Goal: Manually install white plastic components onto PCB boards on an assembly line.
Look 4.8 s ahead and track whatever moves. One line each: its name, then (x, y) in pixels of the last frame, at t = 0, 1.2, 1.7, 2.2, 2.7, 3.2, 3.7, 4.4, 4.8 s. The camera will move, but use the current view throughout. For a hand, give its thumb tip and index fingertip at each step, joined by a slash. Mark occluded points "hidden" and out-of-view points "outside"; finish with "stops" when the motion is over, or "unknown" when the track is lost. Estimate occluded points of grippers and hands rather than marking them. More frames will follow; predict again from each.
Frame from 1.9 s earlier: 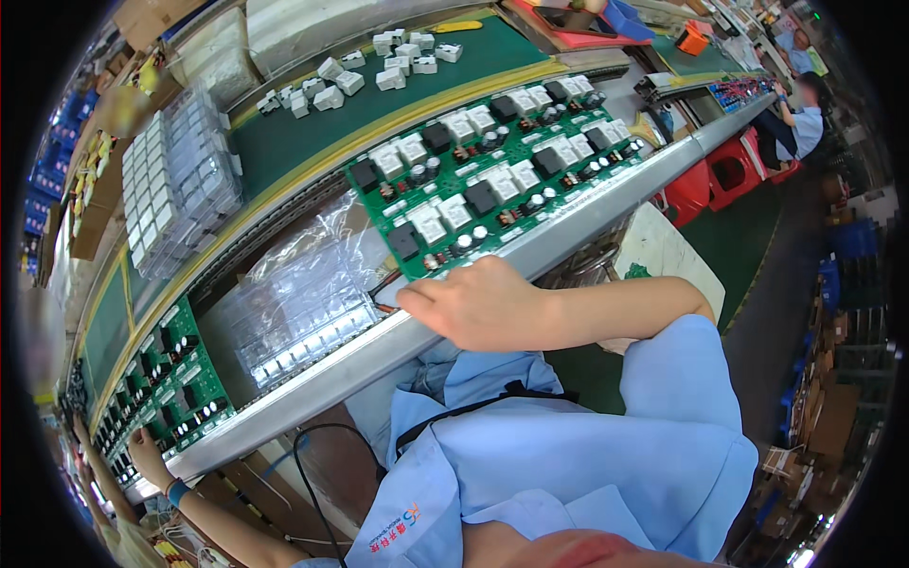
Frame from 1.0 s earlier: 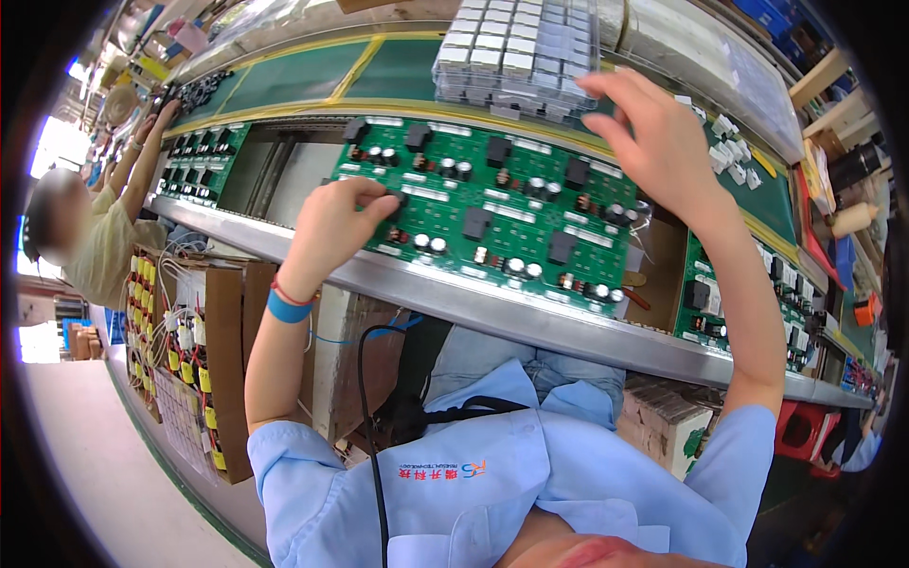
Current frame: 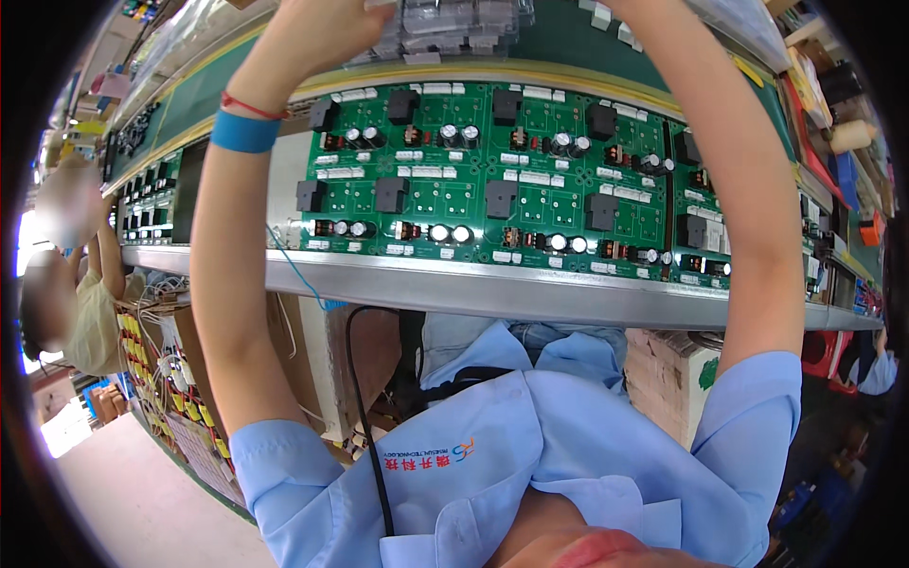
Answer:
white relay: hidden (478, 95) (509, 129) (528, 185) (534, 199) (550, 202) stops
white relay: hidden hidden hidden (651, 159) (683, 186) (658, 210) (658, 219) (679, 226) (679, 226)
white relay: hidden (427, 108) (443, 130) (461, 135) (482, 142) (503, 149) (562, 165) (650, 206) (651, 210)
left hand: (383, 6)/outside (491, 113)/(489, 86) (509, 150)/(499, 127) (515, 203)/(537, 151) (512, 213)/(538, 179) (545, 189)/(534, 124) (577, 200)/(588, 146) (626, 219)/(675, 165) (638, 220)/(690, 169)
right hand: outside (592, 224)/(551, 172) (594, 223)/(548, 173) (637, 196)/(613, 147) (671, 214)/(662, 163) (678, 226)/(655, 188) (681, 233)/(658, 199) (733, 193)/(715, 175) (736, 178)/(734, 167)

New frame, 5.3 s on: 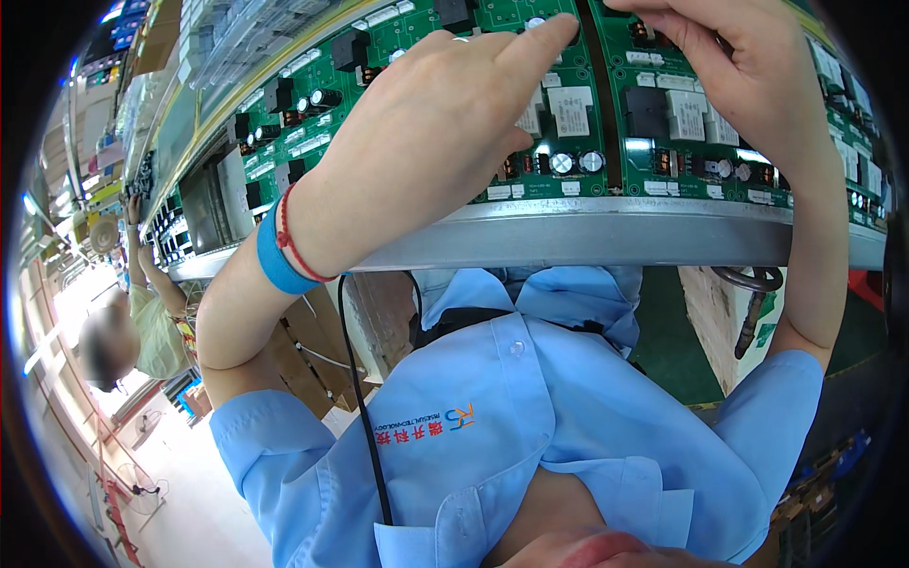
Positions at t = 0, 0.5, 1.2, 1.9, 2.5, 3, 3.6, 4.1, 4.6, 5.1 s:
white relay: hidden hidden hidden hidden hidden hidden (375, 13) (385, 33) (391, 33) (404, 30)
white relay: hidden hidden hidden hidden hidden hidden outside outside outside (598, 3)
left hand: (515, 131)/(550, 39) (538, 129)/(558, 94) (531, 146)/(537, 140) outside unknown
right hand: (659, 33)/(637, 6) (661, 23)/(636, 10) outside outside outside outside outside outside outside (618, 4)/outside

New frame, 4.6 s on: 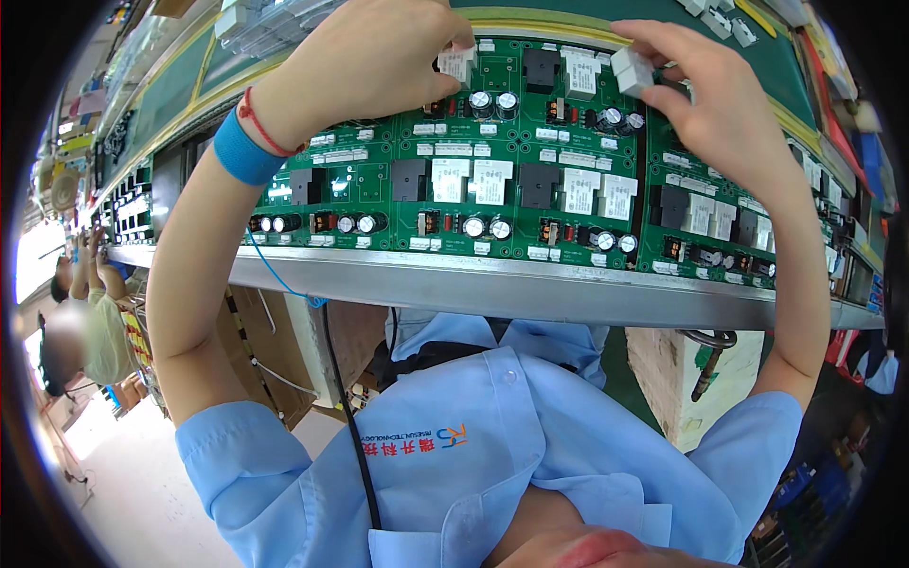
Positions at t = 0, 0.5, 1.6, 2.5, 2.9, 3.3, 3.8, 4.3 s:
green circuit board panel: (395, 145) (395, 145) (435, 136) (452, 138) (428, 137) (456, 129) (493, 134) (499, 140)
white relay: (454, 65) (459, 64) (473, 63) stops
white relay: hidden hidden outside (495, 72) (530, 62) stops
white relay: hidden hidden hidden hidden hidden hidden outside (431, 54)
left hand: (462, 76)/(480, 46) (452, 85)/(457, 56) (251, 152)/(238, 148) (244, 168)/(243, 149) (237, 174)/(243, 151) (249, 175)/(255, 144) (274, 191)/(269, 147) (275, 192)/(264, 142)
right hand: (654, 87)/(616, 25) (646, 90)/(623, 54) outside (551, 52)/(528, 17) (672, 3)/outside outside outside (417, 67)/(373, 25)

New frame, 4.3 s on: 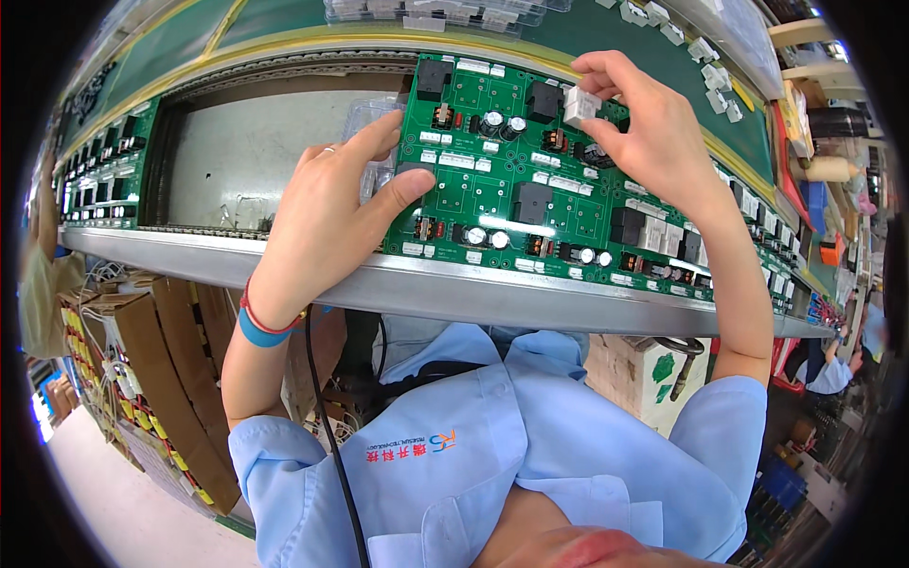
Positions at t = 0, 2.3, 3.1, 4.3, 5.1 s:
green circuit board panel: (614, 192) (646, 197) stops
white relay: (581, 106) (620, 128) stops
white relay: hidden hidden (709, 112) (633, 138) (640, 139)
white relay: hidden hidden hidden (516, 103) (491, 70)
white relay: hidden hidden hidden (461, 127) (448, 110)
right hand: (592, 119)/(583, 70) (690, 100)/(693, 87) (700, 115)/(697, 99) (638, 141)/(634, 122) (654, 54)/(647, 32)

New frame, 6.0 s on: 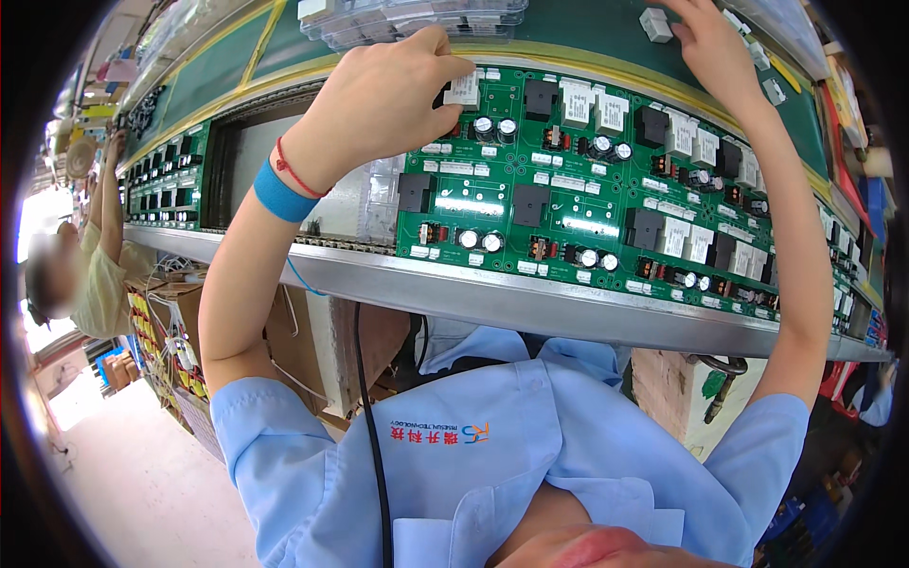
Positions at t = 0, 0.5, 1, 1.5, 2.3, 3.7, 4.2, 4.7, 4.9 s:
white relay: (462, 88) (461, 80) (415, 55) (396, 52) (423, 65) (471, 87) (475, 86) (469, 89) (467, 91)
white relay: (655, 24) (671, 42) (676, 54) (507, 86) (511, 90) (504, 94) stops
white relay: hidden hidden hidden hidden hidden (671, 40) (614, 177) (577, 207) (574, 211)
white relay: (399, 87) (407, 88) (377, 101) (361, 112) hidden hidden hidden (432, 90) (403, 100)
left hand: (453, 102)/(461, 68) (455, 103)/(453, 60) (380, 32)/(445, 53) (367, 42)/(412, 49) (411, 80)/(437, 76) (470, 105)/(474, 69) (465, 106)/(468, 78) (481, 112)/(497, 49) (425, 127)/(444, 82)
right hand: (684, 34)/(673, 16) (673, 50)/(671, 32) (673, 63)/(680, 44) (527, 98)/(521, 72) (532, 96)/(528, 81) (675, 56)/(671, 32) (633, 204)/(611, 161) (600, 230)/(578, 193) (599, 234)/(573, 198)

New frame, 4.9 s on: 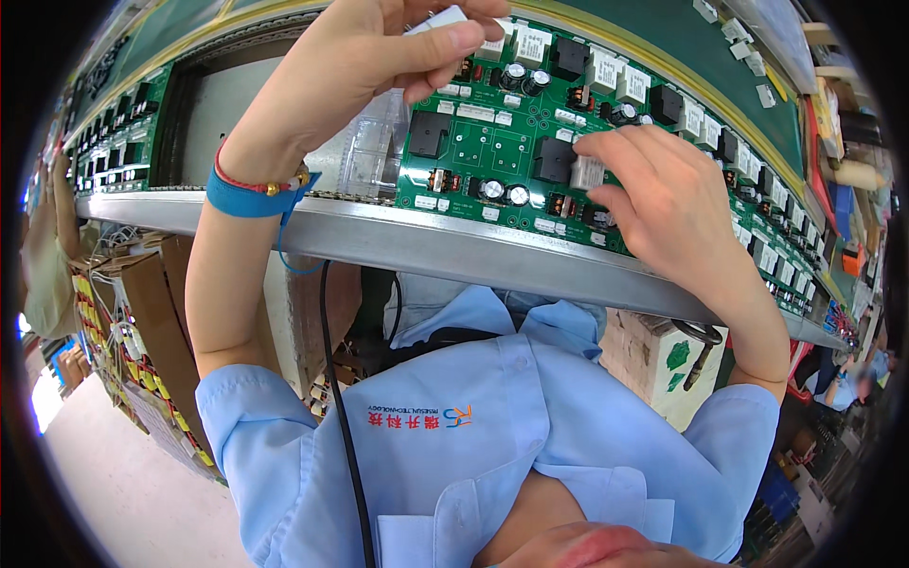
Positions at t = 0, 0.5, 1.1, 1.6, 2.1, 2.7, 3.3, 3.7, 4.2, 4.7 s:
white relay: (440, 24) (452, 28) (462, 48) (468, 58) (503, 143) (518, 147) stops
left hand: (469, 54)/(484, 17) (456, 39)/(474, 22) (463, 66)/(465, 17) (476, 74)/(475, 37) (480, 165)/(516, 113) (487, 158)/(526, 128) (482, 154)/(512, 128) (491, 143)/(509, 120) (495, 146)/(516, 122) (499, 151)/(491, 129)

